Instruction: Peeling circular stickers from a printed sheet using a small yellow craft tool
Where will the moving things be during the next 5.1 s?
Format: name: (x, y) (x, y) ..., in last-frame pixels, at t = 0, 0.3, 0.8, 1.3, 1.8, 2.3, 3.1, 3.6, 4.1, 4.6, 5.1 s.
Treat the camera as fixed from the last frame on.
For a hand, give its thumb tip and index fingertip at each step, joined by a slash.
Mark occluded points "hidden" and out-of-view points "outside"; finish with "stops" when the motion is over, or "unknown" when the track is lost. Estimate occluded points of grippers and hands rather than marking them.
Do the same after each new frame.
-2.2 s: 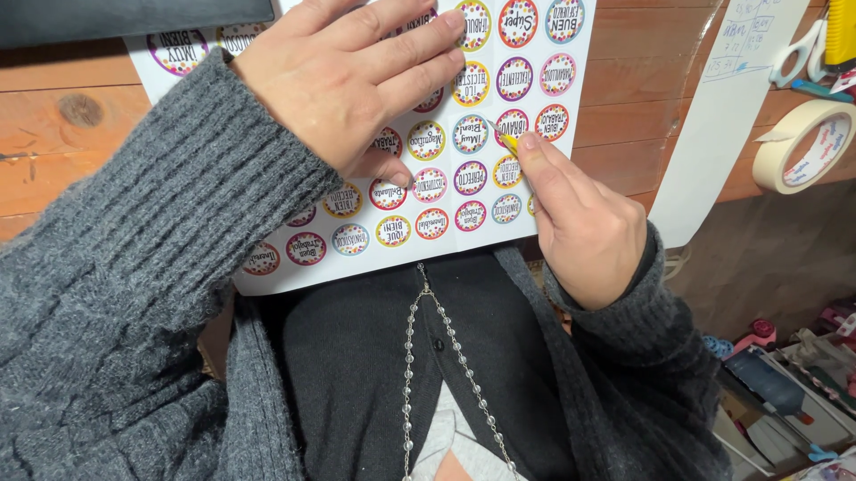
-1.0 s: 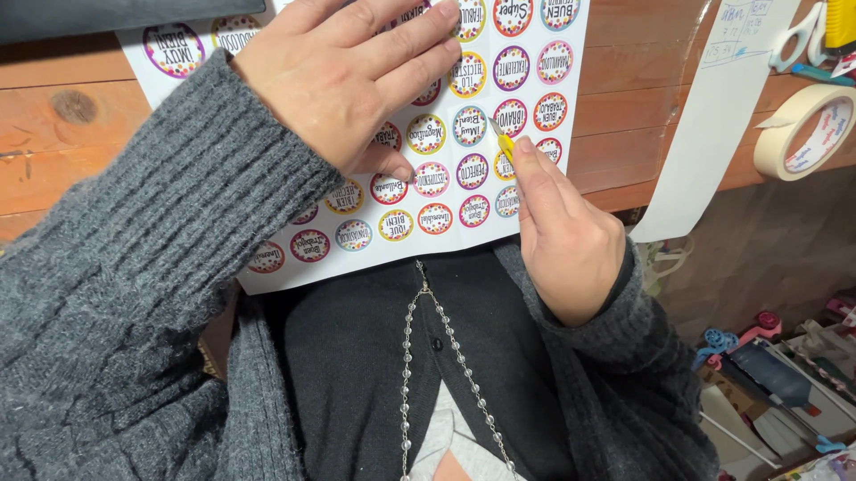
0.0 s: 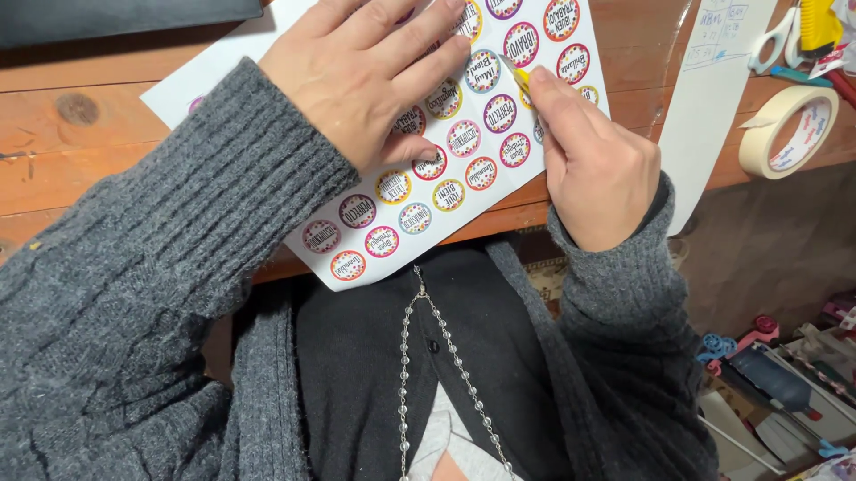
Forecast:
white sheet of round stickers: (405, 123) (406, 124) (405, 122) (415, 116) (442, 110) (446, 106) (446, 107) (446, 109) (445, 111) (448, 107) (469, 107)
yellow craft knife: (523, 80) (521, 87) (517, 92) (520, 74) (529, 36) (530, 40) (528, 53) (525, 59) (518, 65) (521, 48) (517, 17)
left hand: (445, 156)/(463, 40) (440, 156)/(462, 43) (436, 155)/(461, 45) (443, 154)/(457, 24) (449, 142)/(476, 29) (456, 145)/(474, 33) (460, 146)/(476, 34) (462, 144)/(476, 36) (460, 144)/(474, 36) (468, 138)/(469, 20) (458, 132)/(473, 19)
right hand: (554, 110)/(536, 79) (542, 118)/(537, 86) (535, 131)/(532, 92) (538, 107)/(535, 71) (552, 64)/(542, 32) (553, 70)/(542, 35) (547, 88)/(543, 47) (540, 97)/(539, 57) (532, 107)/(536, 62) (535, 87)/(533, 48) (544, 47)/(530, 13)

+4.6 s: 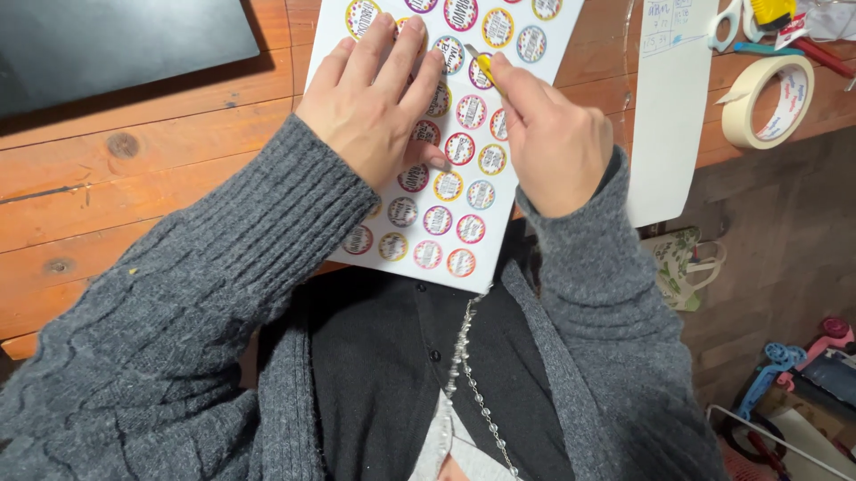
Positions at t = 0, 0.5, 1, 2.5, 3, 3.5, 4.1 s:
white sheet of round stickers: (429, 127) (449, 124) (448, 125) (448, 128) (451, 128) (461, 118) (461, 111)
yellow craft knife: (487, 65) (481, 40) (480, 50) (478, 65) (477, 63) (478, 46) (474, 45)
left hand: (453, 151)/(435, 51) (445, 148)/(438, 49) (442, 152)/(436, 50) (447, 152)/(435, 51) (452, 153)/(431, 50) (444, 135)/(432, 51) (438, 140)/(429, 43)
right hand: (507, 98)/(497, 64) (512, 62)/(491, 35) (505, 74)/(488, 45) (502, 101)/(489, 63) (504, 95)/(488, 58) (502, 71)/(482, 36) (498, 77)/(480, 34)

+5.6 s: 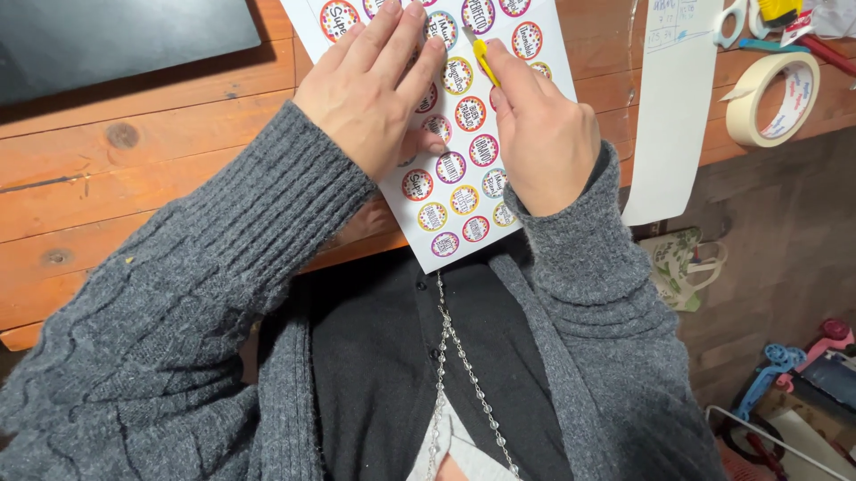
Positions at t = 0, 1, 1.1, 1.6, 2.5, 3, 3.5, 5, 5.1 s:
white sheet of round stickers: (467, 111) (463, 112) (463, 112) (437, 132) (406, 125) (432, 119) (459, 114) stops
yellow craft knife: (483, 56) (484, 73) (496, 70) (540, 54) (507, 102) (518, 98) (522, 61) (455, 70) (454, 70)
left hand: (439, 140)/(436, 40) (438, 144)/(434, 40) (434, 146)/(434, 42) (403, 151)/(387, 36) (391, 147)/(405, 23) (436, 156)/(406, 13) (439, 158)/(408, 39) (446, 167)/(412, 44) (446, 166)/(412, 43)
right hand: (498, 93)/(492, 47) (506, 107)/(496, 69) (517, 100)/(507, 59) (557, 72)/(546, 46) (527, 121)/(519, 98) (517, 112)/(530, 68) (542, 95)/(530, 40) (487, 108)/(461, 71) (486, 108)/(461, 71)

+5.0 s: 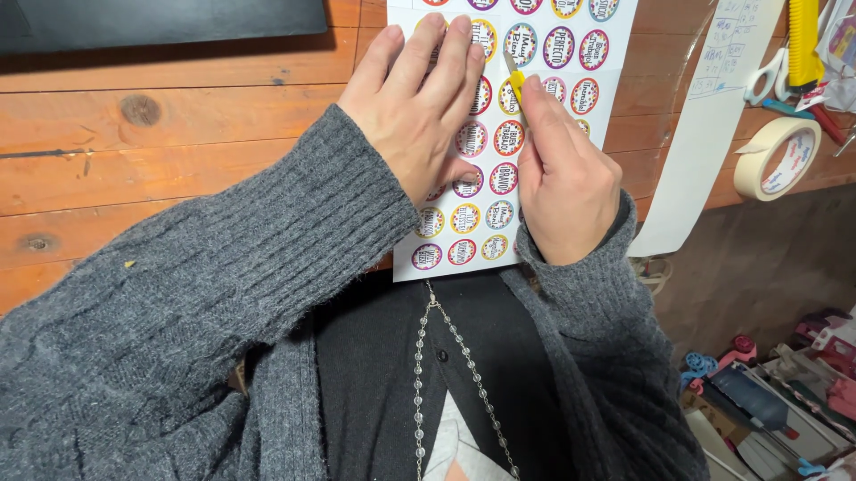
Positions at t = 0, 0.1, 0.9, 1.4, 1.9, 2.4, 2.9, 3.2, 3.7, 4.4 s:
white sheet of round stickers: (507, 131) (507, 130) (507, 131) (506, 132) (508, 132) (509, 134) (513, 136) (512, 136) (507, 137) (442, 121)
yellow craft knife: (518, 83) (518, 83) (522, 87) (524, 82) (529, 80) (538, 80) (544, 80) (546, 81) (603, 56) (535, 108)
left hand: (483, 175)/(477, 47) (483, 175)/(478, 46) (477, 174)/(478, 46) (475, 178)/(478, 46) (478, 173)/(479, 46) (483, 175)/(482, 47) (480, 175)/(484, 48) (480, 177)/(485, 49) (480, 201)/(480, 38) (411, 173)/(441, 47)
right hand: (539, 126)/(528, 86) (540, 126)/(527, 87) (553, 137)/(533, 89) (566, 125)/(537, 85) (573, 118)/(539, 81) (584, 116)/(550, 82) (598, 115)/(556, 84) (598, 107)/(561, 82) (619, 84)/(608, 39) (553, 145)/(549, 104)

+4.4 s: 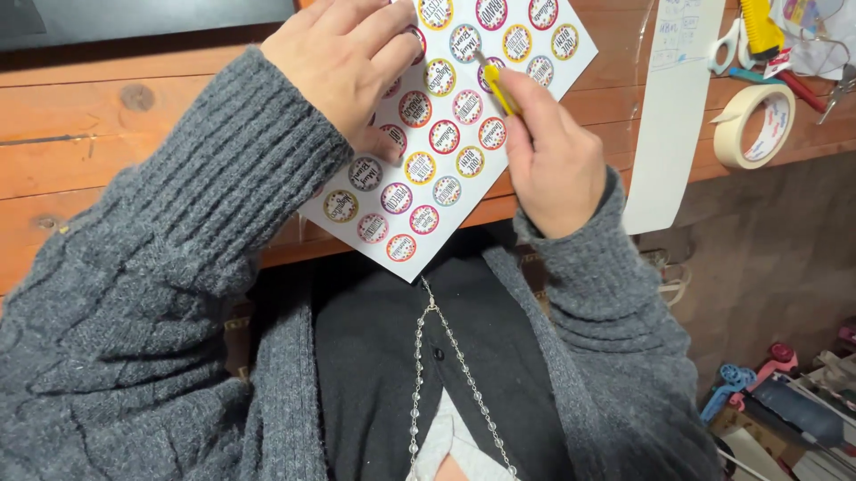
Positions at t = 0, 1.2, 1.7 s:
yellow craft knife: (498, 84) (471, 77) (473, 76)
right hand: (519, 119)/(508, 77) (510, 115)/(478, 80) (518, 110)/(479, 85)

